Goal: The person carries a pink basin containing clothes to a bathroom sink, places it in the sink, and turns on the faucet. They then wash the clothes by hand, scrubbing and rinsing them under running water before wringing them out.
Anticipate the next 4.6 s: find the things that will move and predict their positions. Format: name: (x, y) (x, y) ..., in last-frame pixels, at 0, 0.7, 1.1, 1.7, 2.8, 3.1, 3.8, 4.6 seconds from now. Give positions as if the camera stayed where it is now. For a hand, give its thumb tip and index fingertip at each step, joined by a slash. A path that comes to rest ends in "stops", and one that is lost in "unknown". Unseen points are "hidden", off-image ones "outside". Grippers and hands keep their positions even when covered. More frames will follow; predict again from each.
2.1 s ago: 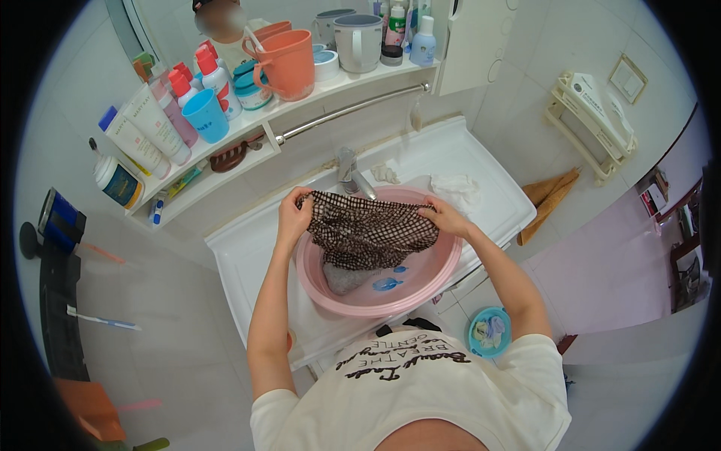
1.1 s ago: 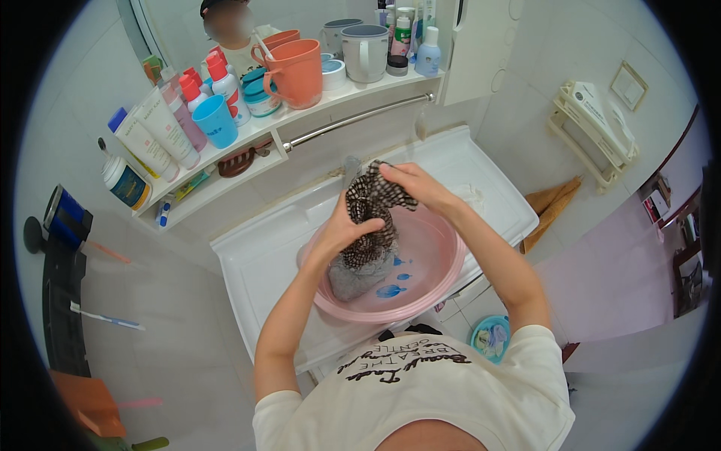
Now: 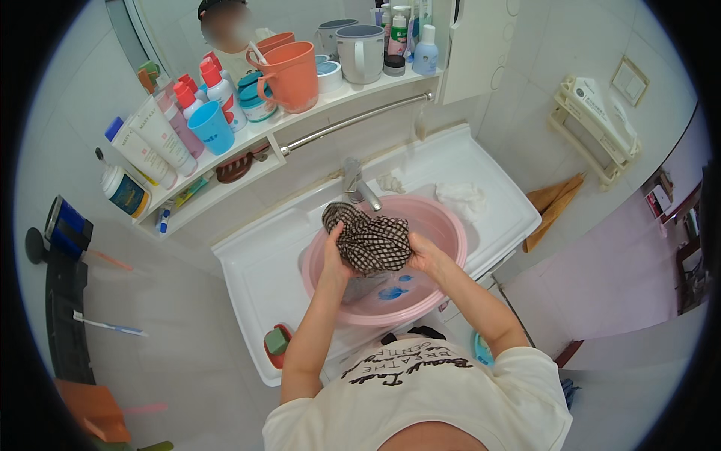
black and white checkered garment: (370, 240) (375, 252) (376, 246) (368, 238) (342, 260) (341, 262) (344, 265) (381, 273)
gray garment: (360, 285) (360, 285) (360, 285) (360, 285) (363, 247) (362, 241) (378, 245) (384, 215)
left hand: (342, 221)/(362, 224) (360, 225)/(365, 226) (361, 228)/(359, 218) (363, 214)/(369, 218) (334, 238)/(330, 242) (333, 244)/(328, 238) (359, 253)/(342, 218) (395, 253)/(379, 226)
right hand: (394, 235)/(381, 232) (395, 239)/(395, 240) (399, 216)/(379, 238) (384, 255)/(382, 237) (389, 265)/(381, 243) (386, 277)/(365, 239) (393, 247)/(385, 241) (404, 209)/(381, 202)

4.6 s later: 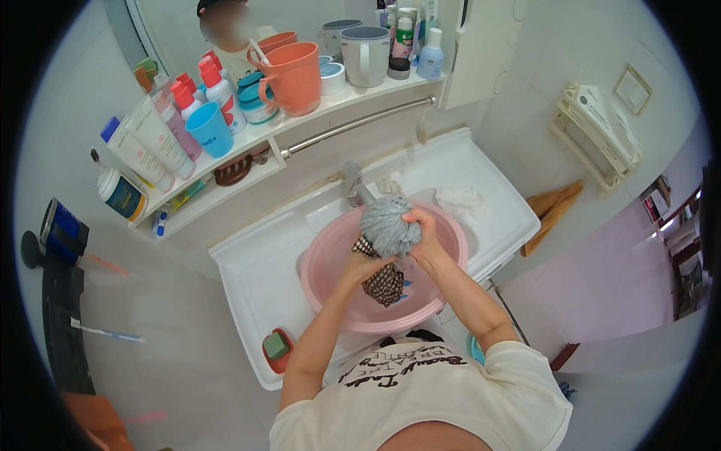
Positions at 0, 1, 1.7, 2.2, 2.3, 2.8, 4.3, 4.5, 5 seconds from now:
black and white checkered garment: (381, 278) (371, 262) (361, 265) (360, 268) (357, 269) (358, 265) (356, 284) (346, 282) (359, 282)
gray garment: (390, 225) (386, 232) (375, 223) (374, 224) (372, 226) (385, 237) (368, 243) (353, 237) (363, 237)
left hand: (395, 259)/(380, 231) (386, 256)/(369, 225) (369, 248)/(356, 213) (363, 252)/(355, 212) (361, 254)/(354, 214) (375, 262)/(363, 228) (364, 261)/(348, 238) (341, 257)/(331, 236) (355, 263)/(345, 231)
right hand: (406, 216)/(383, 207) (388, 205)/(370, 214) (392, 226)/(387, 239) (391, 218)/(375, 226) (397, 208)/(375, 221) (400, 200)/(376, 219) (392, 212)/(387, 225) (389, 207)/(378, 220) (362, 189)/(354, 207)

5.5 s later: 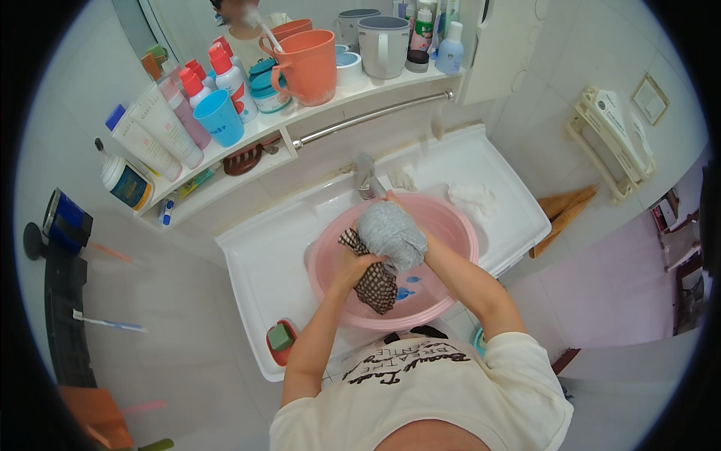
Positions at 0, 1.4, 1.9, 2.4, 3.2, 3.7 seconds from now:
black and white checkered garment: (373, 281) (363, 269) (330, 281) (335, 281) (363, 291) (376, 296)
gray garment: (391, 235) (342, 229) (308, 240) (313, 242) (345, 248) (363, 249)
pink plastic basin: (393, 262) (393, 262) (395, 262) (396, 263) (428, 274) (447, 278)
left hand: (385, 258)/(370, 224) (335, 241)/(341, 235) (306, 253)/(312, 249) (311, 253)/(317, 253) (346, 259)/(352, 260) (360, 262)/(369, 264)
right hand: (383, 193)/(366, 208) (380, 236)/(381, 243) (445, 223)/(450, 209) (452, 221)/(457, 212) (494, 220)/(499, 212) (516, 223)/(519, 212)

